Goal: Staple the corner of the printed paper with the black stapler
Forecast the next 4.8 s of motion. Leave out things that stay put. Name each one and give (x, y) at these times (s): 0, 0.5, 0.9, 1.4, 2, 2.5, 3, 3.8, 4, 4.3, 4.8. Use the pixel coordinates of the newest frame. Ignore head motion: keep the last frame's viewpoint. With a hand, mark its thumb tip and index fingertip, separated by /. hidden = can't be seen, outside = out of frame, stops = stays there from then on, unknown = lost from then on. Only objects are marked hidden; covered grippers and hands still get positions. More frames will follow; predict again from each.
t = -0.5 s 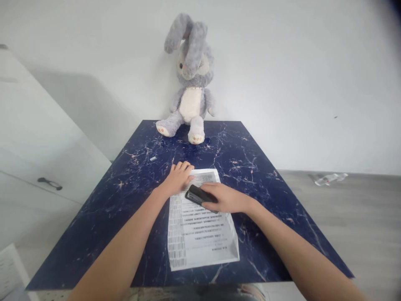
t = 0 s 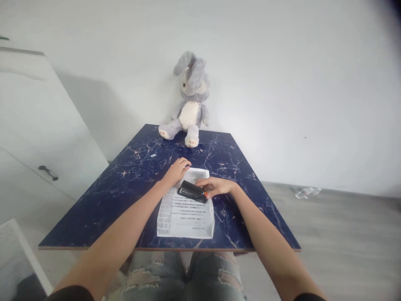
black stapler with orange button: (193, 191) (193, 191) (198, 172) (194, 171) (197, 180) (197, 182) (197, 182) (197, 183) (197, 182) (195, 181) (199, 176)
small silver strip of staples: (154, 156) (154, 156) (154, 156) (154, 156) (154, 156) (154, 156) (157, 156) (163, 156) (166, 151) (171, 151) (179, 158)
left hand: (189, 166)/(191, 166) (168, 149)/(186, 164) (172, 152)/(186, 160) (182, 159)/(185, 162) (195, 162)/(197, 160) (197, 167)/(200, 161) (162, 158)/(163, 154) (162, 157)/(164, 157) (168, 152)/(167, 152) (172, 152)/(172, 152) (181, 160)/(181, 158)
right hand: (207, 200)/(193, 192) (202, 202)/(188, 189) (198, 183)/(192, 169) (202, 177)/(190, 169) (196, 174)/(198, 164) (203, 170)/(199, 167) (227, 167)/(226, 166) (203, 171)/(201, 167) (196, 181)/(193, 173) (194, 184)/(196, 182) (197, 179)/(201, 178)

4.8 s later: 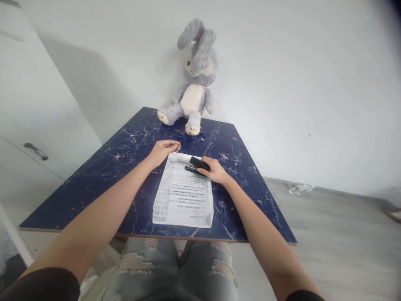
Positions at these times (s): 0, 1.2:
small silver strip of staples: (178, 145) (176, 157)
left hand: (180, 147)/(180, 145) (186, 166)/(186, 163)

